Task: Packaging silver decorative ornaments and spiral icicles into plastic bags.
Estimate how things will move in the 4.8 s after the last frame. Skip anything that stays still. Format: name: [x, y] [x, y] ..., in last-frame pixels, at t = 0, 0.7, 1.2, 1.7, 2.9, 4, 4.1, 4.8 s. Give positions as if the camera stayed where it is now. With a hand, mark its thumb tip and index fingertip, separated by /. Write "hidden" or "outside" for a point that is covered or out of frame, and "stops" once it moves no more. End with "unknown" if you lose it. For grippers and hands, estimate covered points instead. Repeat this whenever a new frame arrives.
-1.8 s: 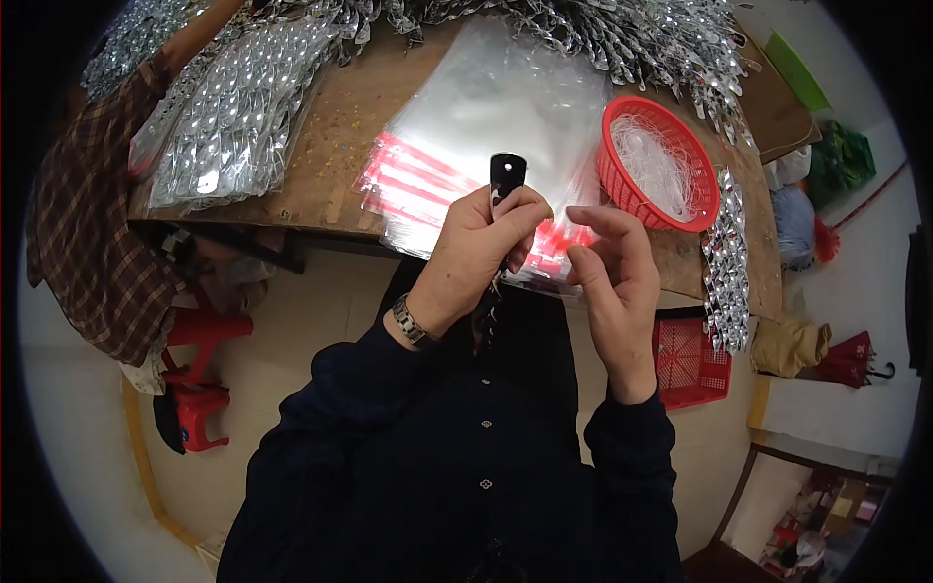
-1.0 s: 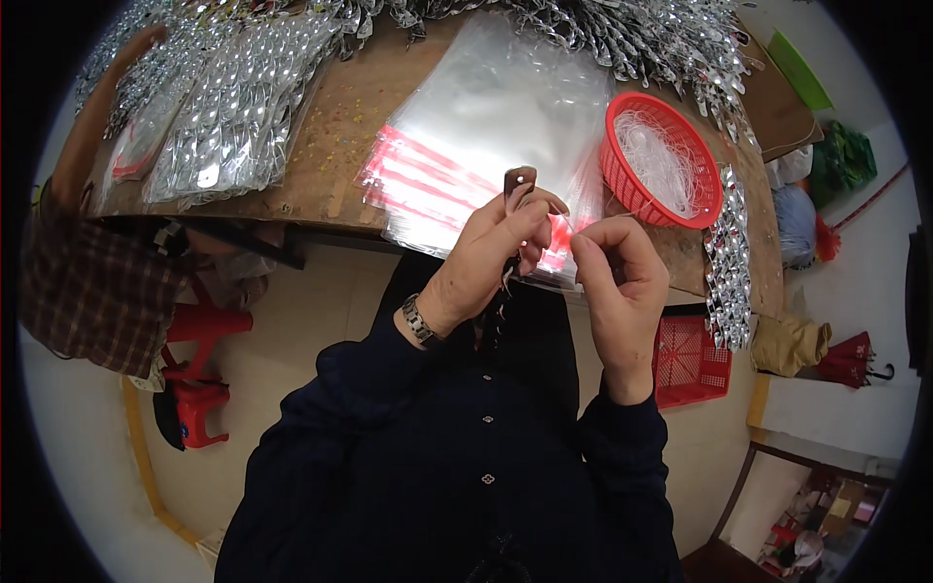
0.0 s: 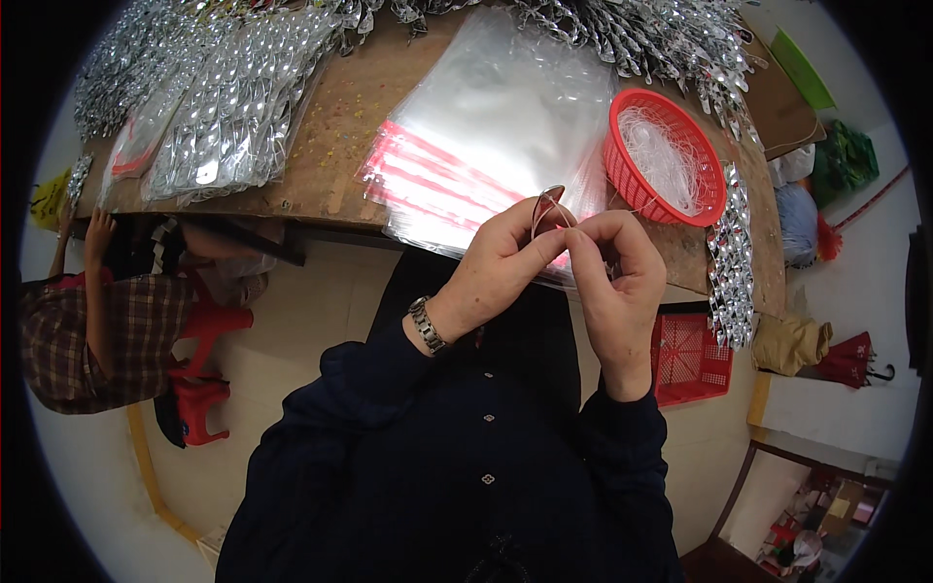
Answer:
silver spiral icicle: [522, 262] [535, 272] [534, 287] [540, 306] [546, 115] [533, 153] [531, 153] [523, 141]
thin clear string: [566, 217] [573, 227] [591, 239] [597, 259] [599, 185] [539, 233] [542, 241] [537, 198]
left hand: [565, 235]/[570, 230] [571, 253]/[575, 241] [554, 256]/[575, 225] [570, 253]/[580, 255] [583, 184]/[581, 179] [460, 144]/[469, 153] [470, 149]/[478, 159] [521, 189]/[531, 183]
right hand: [575, 236]/[576, 238] [579, 232]/[583, 227] [605, 246]/[603, 245] [603, 268]/[605, 267] [590, 206]/[594, 198] [611, 292]/[606, 282] [607, 286]/[603, 275] [549, 229]/[546, 209]

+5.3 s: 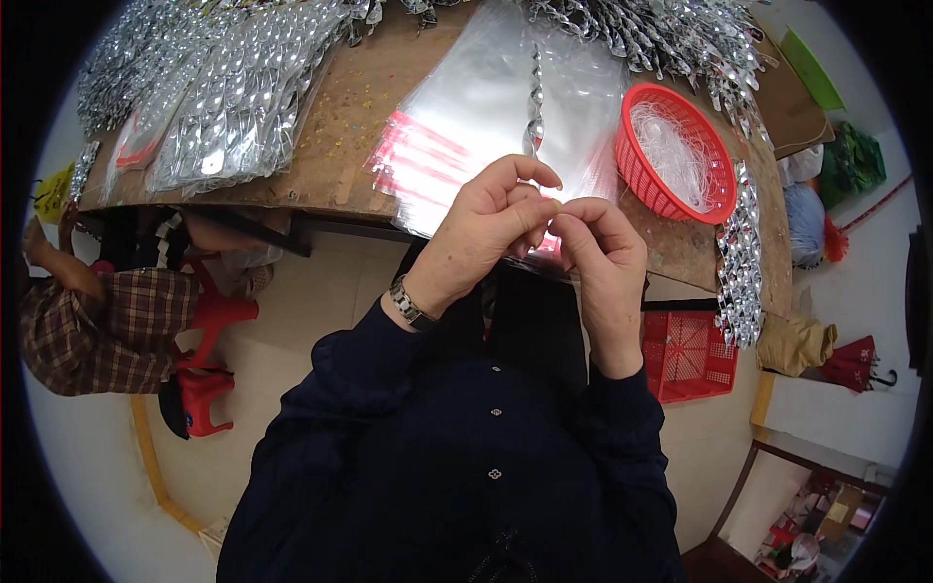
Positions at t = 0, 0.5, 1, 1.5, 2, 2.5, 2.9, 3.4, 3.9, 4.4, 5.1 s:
thin clear string: [555, 210] [564, 208] [558, 198] [556, 196] [554, 197] [562, 213] [567, 219] [571, 223] [573, 230] [576, 223] [599, 194]
left hand: [547, 198]/[557, 183] [554, 213]/[558, 213] [543, 201]/[550, 203] [541, 196]/[547, 200] [542, 200]/[548, 204] [554, 216]/[560, 216] [557, 223]/[562, 224] [564, 226]/[568, 230] [559, 234]/[565, 233] [558, 233]/[563, 230] [572, 206]/[585, 203]
right hand: [562, 217]/[556, 216] [573, 217]/[570, 208] [556, 232]/[562, 200] [548, 243]/[559, 199] [544, 248]/[556, 201] [577, 222]/[566, 216] [577, 219]/[571, 222] [590, 215]/[575, 216] [591, 214]/[579, 230] [585, 220]/[594, 228] [632, 178]/[626, 193]

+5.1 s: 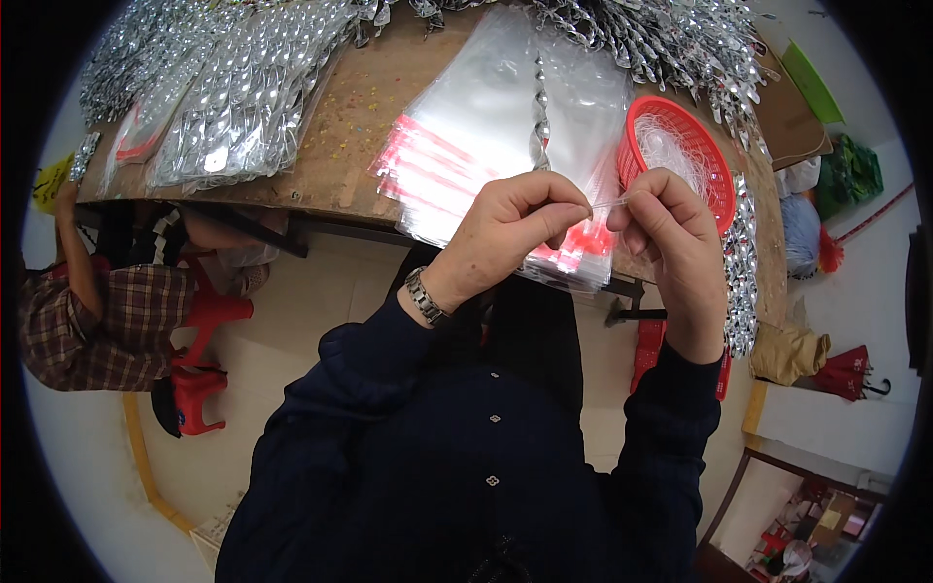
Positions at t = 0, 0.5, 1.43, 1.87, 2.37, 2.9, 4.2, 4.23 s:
silver spiral icicle: [541, 146] [533, 144] [545, 152] [546, 153] [548, 157] [550, 158] stops
thin clear string: [604, 206] [594, 197] [573, 200] [569, 205] [579, 213] [578, 222] [576, 210] [576, 210]
left hand: [576, 216]/[589, 213] [572, 200]/[576, 200] [570, 213]/[575, 215] [569, 217]/[571, 223] [567, 217]/[576, 223] [568, 226]/[577, 232] [567, 219]/[577, 218] [568, 220]/[577, 219]
right hand: [637, 191]/[631, 205] [649, 208]/[635, 218] [579, 244]/[588, 239] [574, 247]/[579, 241] [595, 224]/[594, 226] [586, 217]/[586, 218] stops

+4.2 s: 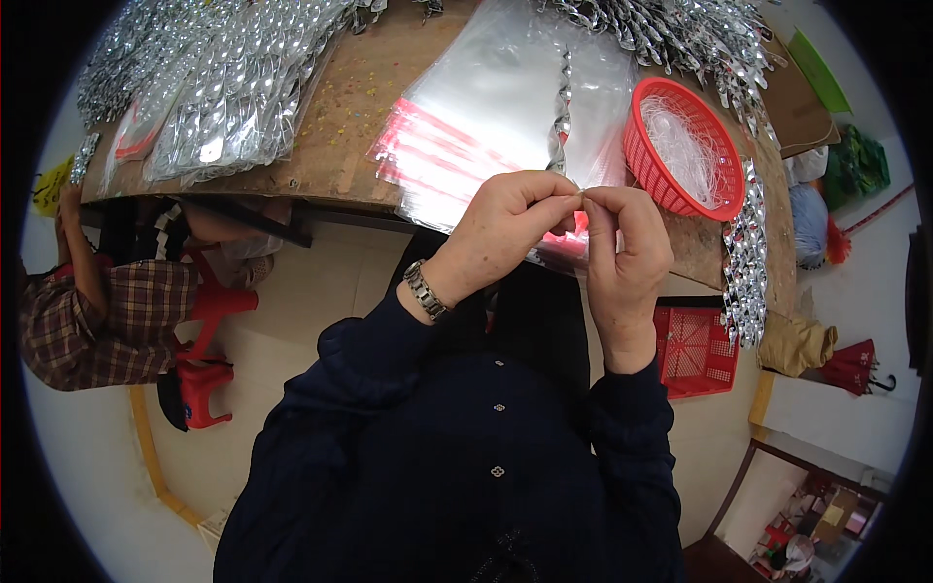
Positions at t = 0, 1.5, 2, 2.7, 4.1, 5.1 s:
silver spiral icicle: [558, 143] [552, 138] [553, 139] [547, 136] [542, 133] [560, 147]
thin clear string: [582, 192] [589, 199] [603, 208] [597, 196] [606, 193] [573, 230]
left hand: [573, 202]/[582, 202] [574, 204]/[582, 204] [580, 209]/[577, 215] [569, 193]/[568, 194] [546, 191]/[545, 194] [543, 224]/[547, 231]
right hand: [595, 205]/[597, 199] [604, 203]/[600, 200] [660, 200]/[653, 195] [627, 210]/[629, 197] [670, 199]/[664, 208] [574, 197]/[561, 155]

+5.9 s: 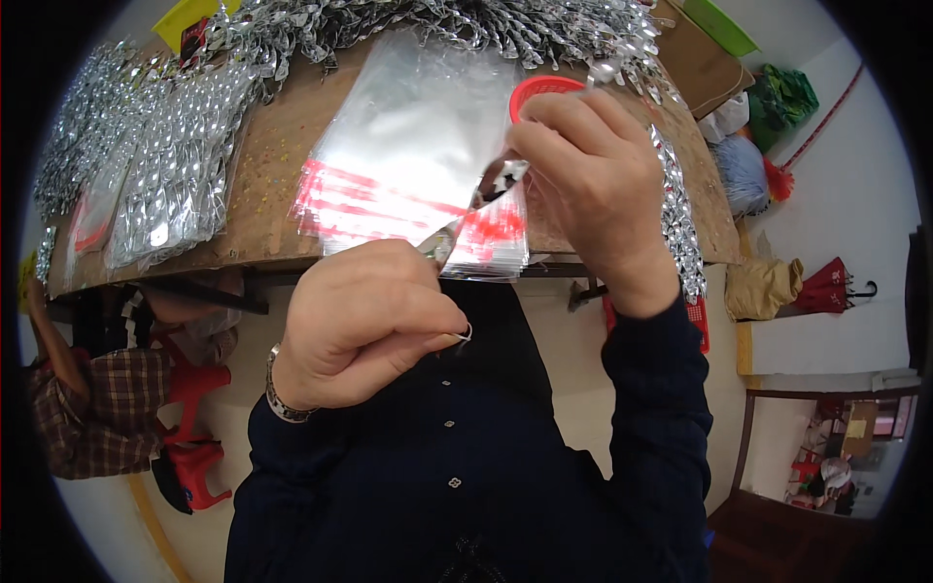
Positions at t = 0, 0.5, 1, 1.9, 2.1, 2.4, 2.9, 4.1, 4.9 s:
silver spiral icicle: [496, 182] [710, 174] [703, 191] [687, 205] [688, 205] [679, 196] hidden hidden hidden
silver spiral icicle: hidden hidden hidden hidden hidden hidden hidden [317, 39] [319, 68]
left hand: [435, 334]/[449, 322] [456, 256]/[480, 219] [454, 237]/[473, 224] [448, 237]/[467, 231] [447, 237]/[465, 232] [449, 229]/[463, 222] [409, 171]/[414, 161] [318, 59]/[315, 62] [320, 99]/[330, 87]
right hand: [542, 151]/[532, 137] [722, 197]/[725, 190] [706, 196]/[711, 198] [690, 193]/[693, 194] [693, 192]/[695, 194] [683, 159]/[684, 158] [526, 139]/[524, 130] [475, 281]/[464, 268] [464, 291]/[456, 278]

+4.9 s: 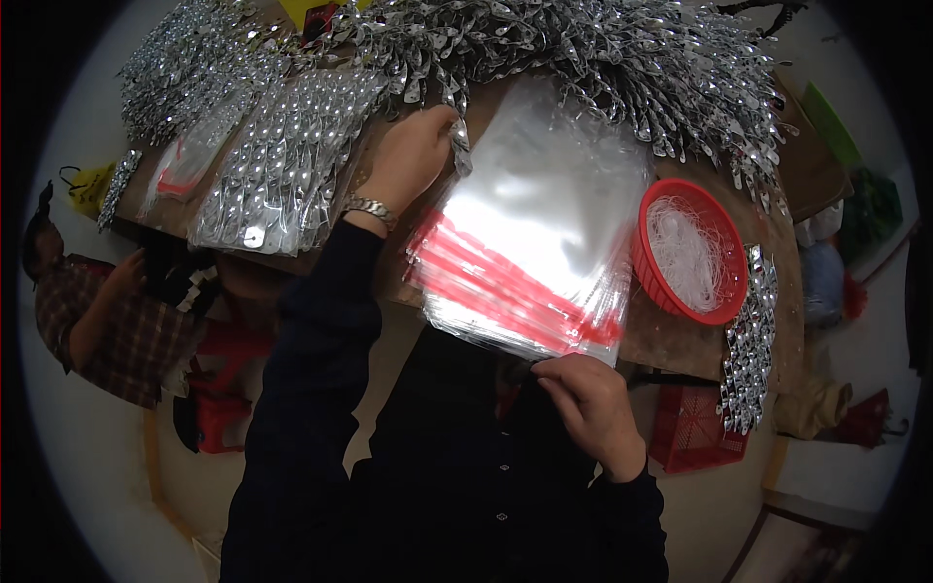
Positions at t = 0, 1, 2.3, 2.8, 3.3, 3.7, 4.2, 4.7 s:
silver spiral icicle: [453, 102] [453, 107] [483, 101] [617, 117] [545, 281] [522, 304] [531, 297] [555, 320]
thin clear string: hidden hidden hidden hidden hidden [674, 251] [699, 248] [657, 300]
left hand: [449, 136]/[461, 125] [441, 132]/[451, 126] [491, 117]/[498, 109] [619, 137]/[638, 113] [574, 279]/[583, 272] [551, 288]/[565, 286] [573, 284]/[570, 290] [606, 299]/[612, 306]

